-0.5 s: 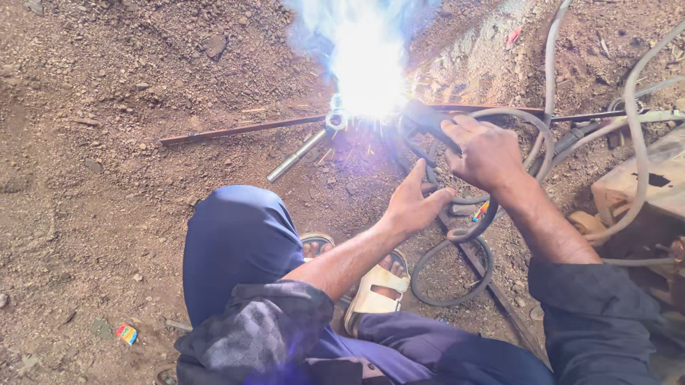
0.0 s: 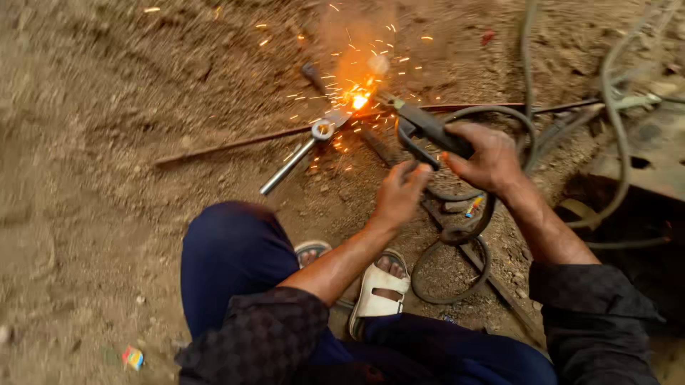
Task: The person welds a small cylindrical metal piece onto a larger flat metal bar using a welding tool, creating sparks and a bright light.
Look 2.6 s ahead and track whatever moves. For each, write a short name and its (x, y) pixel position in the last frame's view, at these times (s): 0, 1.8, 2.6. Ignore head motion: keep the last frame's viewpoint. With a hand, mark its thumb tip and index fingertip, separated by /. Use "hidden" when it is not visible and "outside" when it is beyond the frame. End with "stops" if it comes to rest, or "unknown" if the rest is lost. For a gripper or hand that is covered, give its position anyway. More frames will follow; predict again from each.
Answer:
black welding electrode holder with cable: (430, 127) (442, 76) (493, 161)
left hand: (426, 174)/(410, 161) (481, 168)/(434, 144) (540, 287)/(528, 248)
right hand: (444, 152)/(444, 125) (470, 132)/(485, 128) (486, 185)/(519, 169)

